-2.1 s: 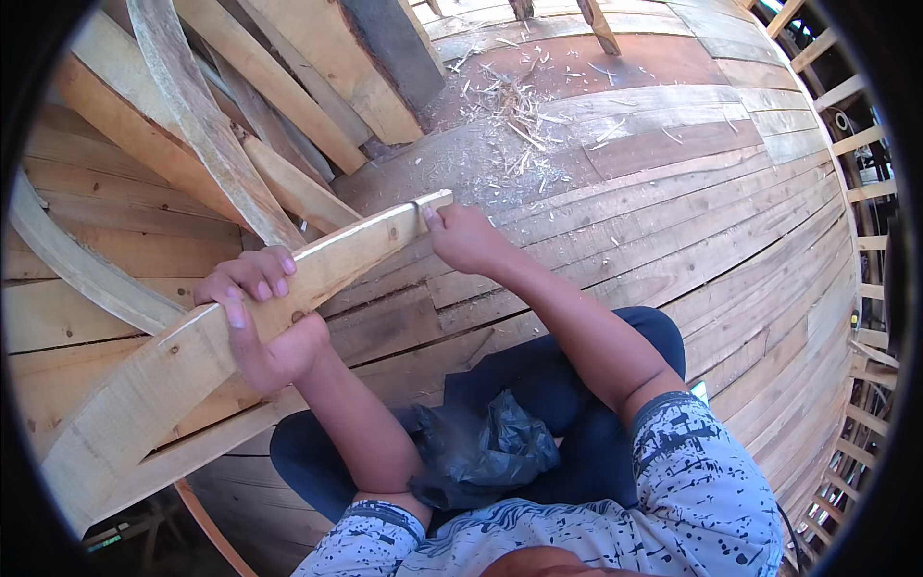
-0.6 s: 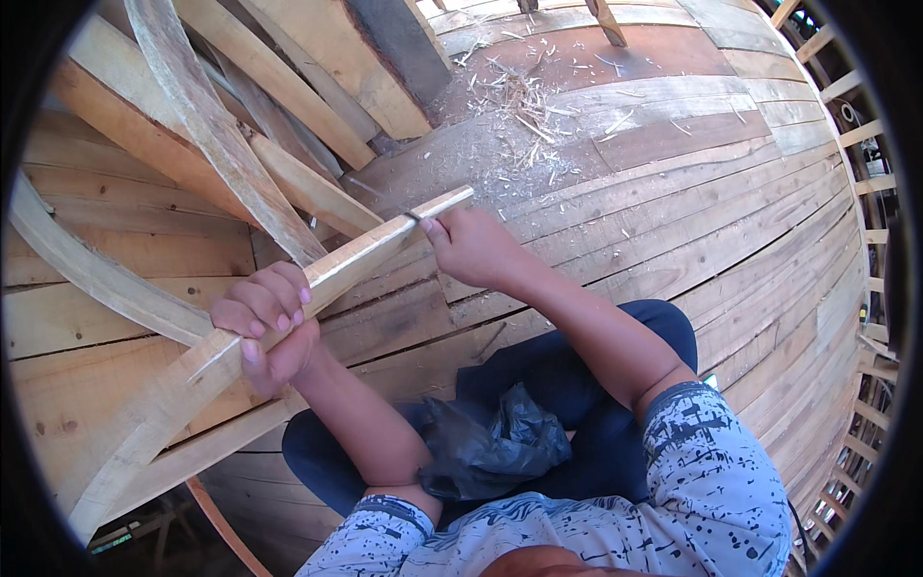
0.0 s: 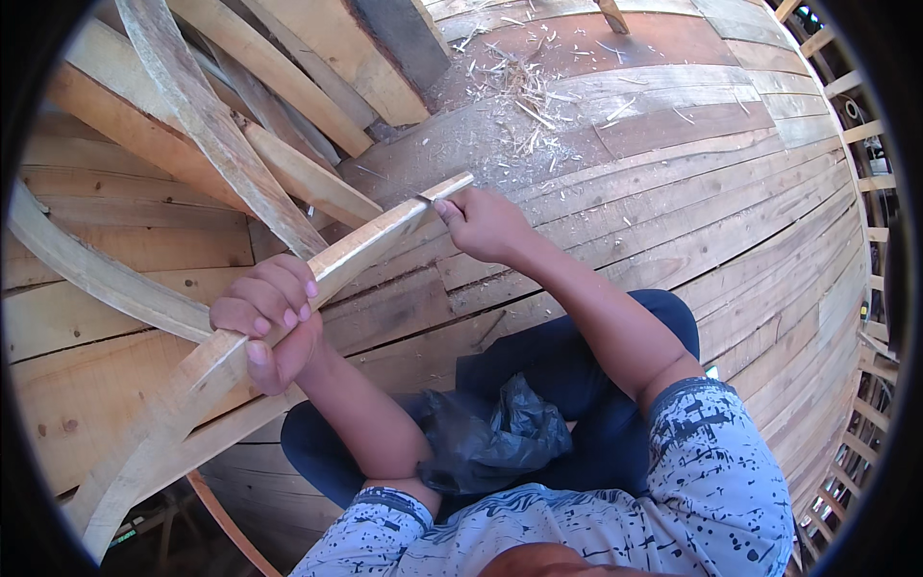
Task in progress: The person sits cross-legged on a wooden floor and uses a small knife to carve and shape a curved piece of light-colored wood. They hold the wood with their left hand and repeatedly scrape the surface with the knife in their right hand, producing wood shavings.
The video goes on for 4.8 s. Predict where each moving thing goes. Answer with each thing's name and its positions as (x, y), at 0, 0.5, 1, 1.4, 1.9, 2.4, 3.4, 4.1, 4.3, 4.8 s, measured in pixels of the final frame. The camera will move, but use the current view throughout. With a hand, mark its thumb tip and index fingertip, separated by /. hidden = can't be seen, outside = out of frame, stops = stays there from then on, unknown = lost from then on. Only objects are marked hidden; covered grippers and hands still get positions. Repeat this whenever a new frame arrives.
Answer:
curved light-colored wood piece: (320, 274) (325, 272) (304, 271) (300, 265) (308, 266) (313, 262) (314, 263) (313, 260) (315, 260) (310, 268)
small thin-bladed knife: (421, 199) (398, 205) (411, 189) (419, 181) (424, 181) (441, 174) (430, 181) (449, 170) (445, 171) (429, 174)
left hand: (255, 353)/(258, 327) (271, 357)/(265, 309) (217, 319)/(226, 299) (199, 293)/(239, 305) (212, 304)/(253, 315) (216, 308)/(250, 312) (219, 307)/(261, 321) (212, 301)/(253, 315) (210, 303)/(251, 314) (233, 313)/(252, 327)
right hand: (432, 208)/(453, 228) (418, 211)/(440, 235) (430, 198)/(447, 222) (431, 196)/(449, 217) (430, 193)/(449, 215) (444, 182)/(459, 206) (445, 185)/(460, 208) (447, 182)/(460, 207) (456, 176)/(470, 202) (441, 186)/(459, 209)

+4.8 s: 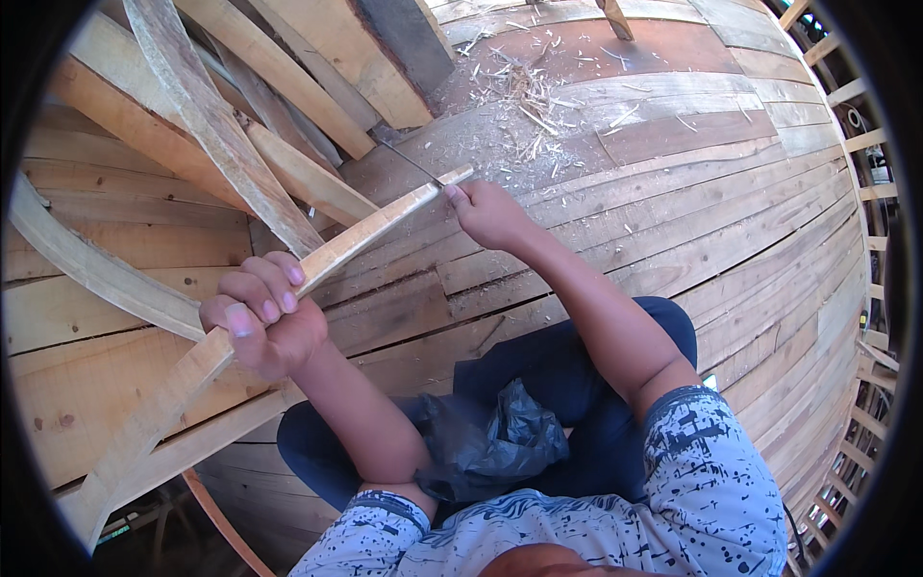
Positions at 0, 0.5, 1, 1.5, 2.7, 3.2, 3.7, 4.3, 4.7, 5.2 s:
curved light-colored wood piece: (310, 271) (317, 280) (322, 285) (319, 282) (316, 282) (319, 280) (323, 277) (316, 281) (326, 276) (329, 279)
small thin-bladed knife: (431, 177) (410, 202) (416, 200) (409, 208) (410, 205) (408, 205) (418, 201) (434, 194) (447, 185) (437, 193)
left hand: (232, 315)/(251, 329) (249, 341)/(258, 343) (263, 354)/(268, 353) (247, 346)/(260, 346) (237, 340)/(257, 342) (242, 343)/(257, 344) (242, 339)/(261, 339) (240, 340)/(257, 342) (252, 342)/(265, 340) (257, 348)/(271, 346)
right hand: (442, 190)/(460, 213) (427, 214)/(450, 234) (434, 209)/(459, 227) (427, 214)/(451, 237) (434, 199)/(457, 221) (438, 198)/(461, 220) (438, 197)/(460, 217) (453, 192)/(474, 214) stops

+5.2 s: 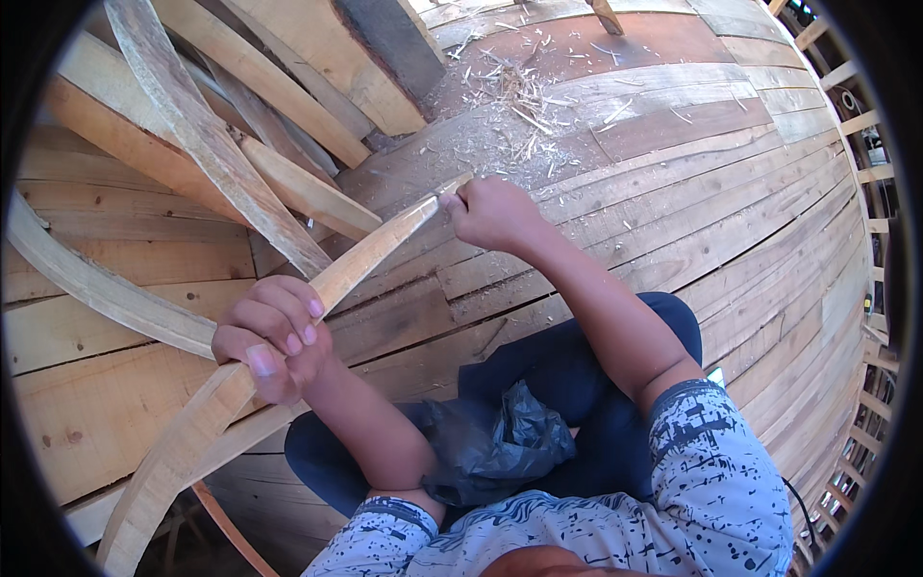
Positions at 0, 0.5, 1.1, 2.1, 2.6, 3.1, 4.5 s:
small thin-bladed knife: (436, 196) (428, 202) (466, 181) (426, 202) (425, 199) (424, 191) (419, 191)
left hand: (259, 359)/(274, 356) (256, 360)/(273, 358) (258, 363)/(276, 360) (241, 354)/(262, 350) (241, 342)/(263, 348) (227, 334)/(255, 341) (222, 321)/(256, 334)
right hand: (447, 197)/(470, 217) (457, 192)/(479, 213) (465, 192)/(486, 209) (445, 196)/(465, 215) (447, 194)/(467, 214) (443, 194)/(461, 215) (432, 200)/(452, 224)

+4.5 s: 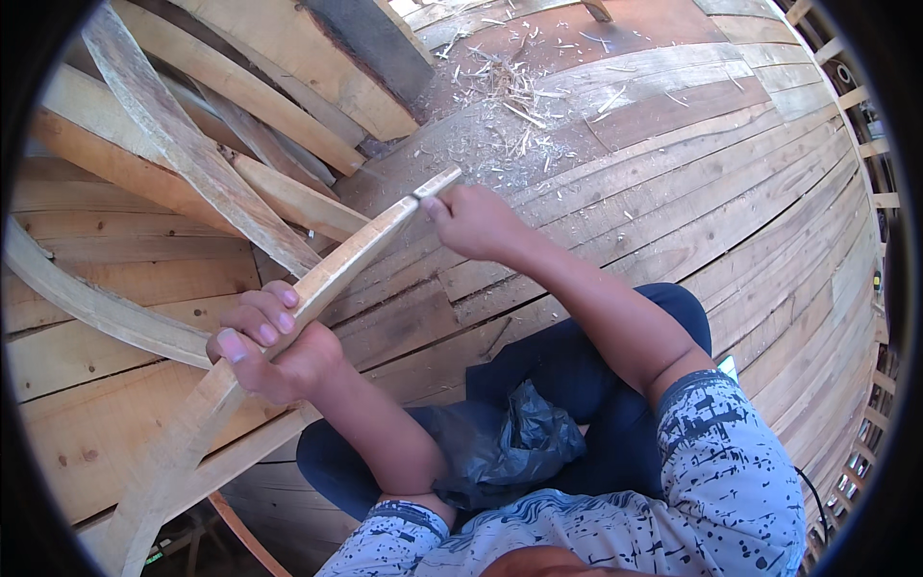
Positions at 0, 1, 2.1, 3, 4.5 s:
small thin-bladed knife: (414, 196) (426, 189) (395, 204) (414, 193) (439, 182)

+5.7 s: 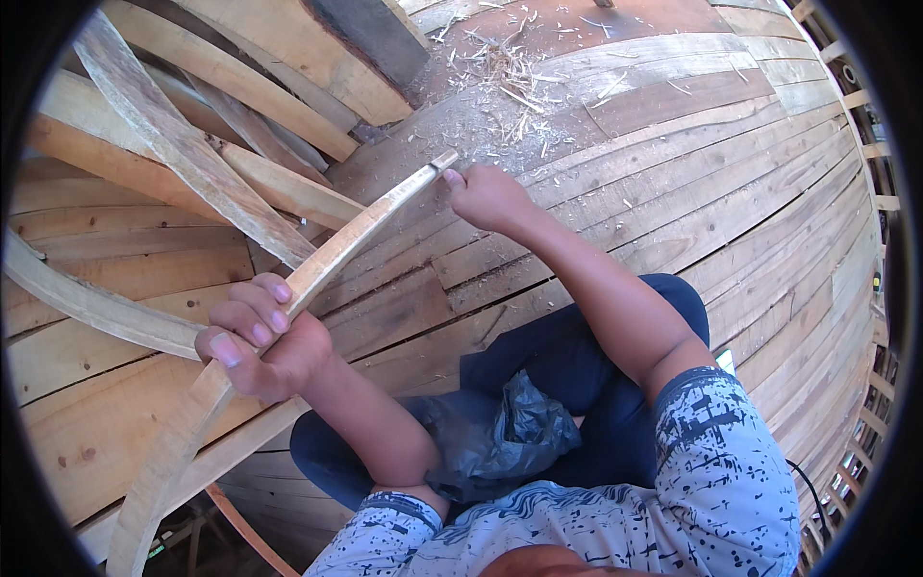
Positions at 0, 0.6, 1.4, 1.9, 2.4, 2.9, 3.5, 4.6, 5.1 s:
curved light-colored wood piece: (300, 287) (296, 289) (298, 286) (295, 280) (295, 283) (293, 283) (276, 287) (286, 289) (300, 282)
small thin-bladed knife: (434, 167) (408, 182) (434, 166) (436, 159) (402, 164) (412, 173) (401, 175) (394, 182) (388, 178)
left hand: (214, 345)/(246, 351) (216, 344)/(239, 342) (223, 357)/(250, 353) (220, 340)/(250, 352) (210, 339)/(243, 347) (206, 331)/(228, 335) (190, 319)/(220, 328) (200, 324)/(224, 330) (222, 339)/(250, 347)
right hand: (443, 171)/(464, 199) (427, 178)/(448, 198) (440, 178)/(460, 199) (436, 172)/(458, 197) (419, 175)/(441, 204) (430, 179)/(447, 205) (413, 187)/(438, 213) (414, 186)/(438, 211) (406, 186)/(439, 212)

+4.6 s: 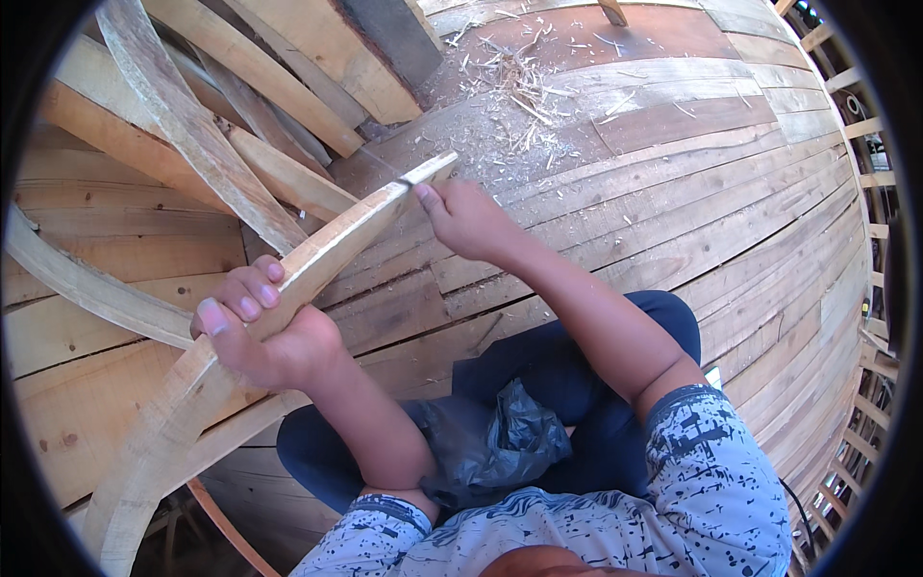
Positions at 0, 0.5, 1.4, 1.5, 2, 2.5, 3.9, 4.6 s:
curved light-colored wood piece: (294, 280) (312, 273) (303, 276) (300, 283) (304, 280) (304, 274) (298, 278) (307, 280)
small thin-bladed knife: (404, 182) (400, 177) (418, 177) (402, 190) (413, 184) (447, 163) (413, 181) (422, 181)
left hand: (201, 310)/(225, 318) (226, 328)/(253, 338) (214, 328)/(243, 342) (214, 332)/(243, 346) (213, 334)/(239, 335) (213, 324)/(246, 338) stops
right hand: (424, 188)/(444, 214) (418, 186)/(448, 215) (429, 185)/(449, 212) (421, 192)/(443, 218) (432, 183)/(454, 211) (456, 168)/(474, 197) (439, 182)/(459, 209) (445, 181)/(462, 201)

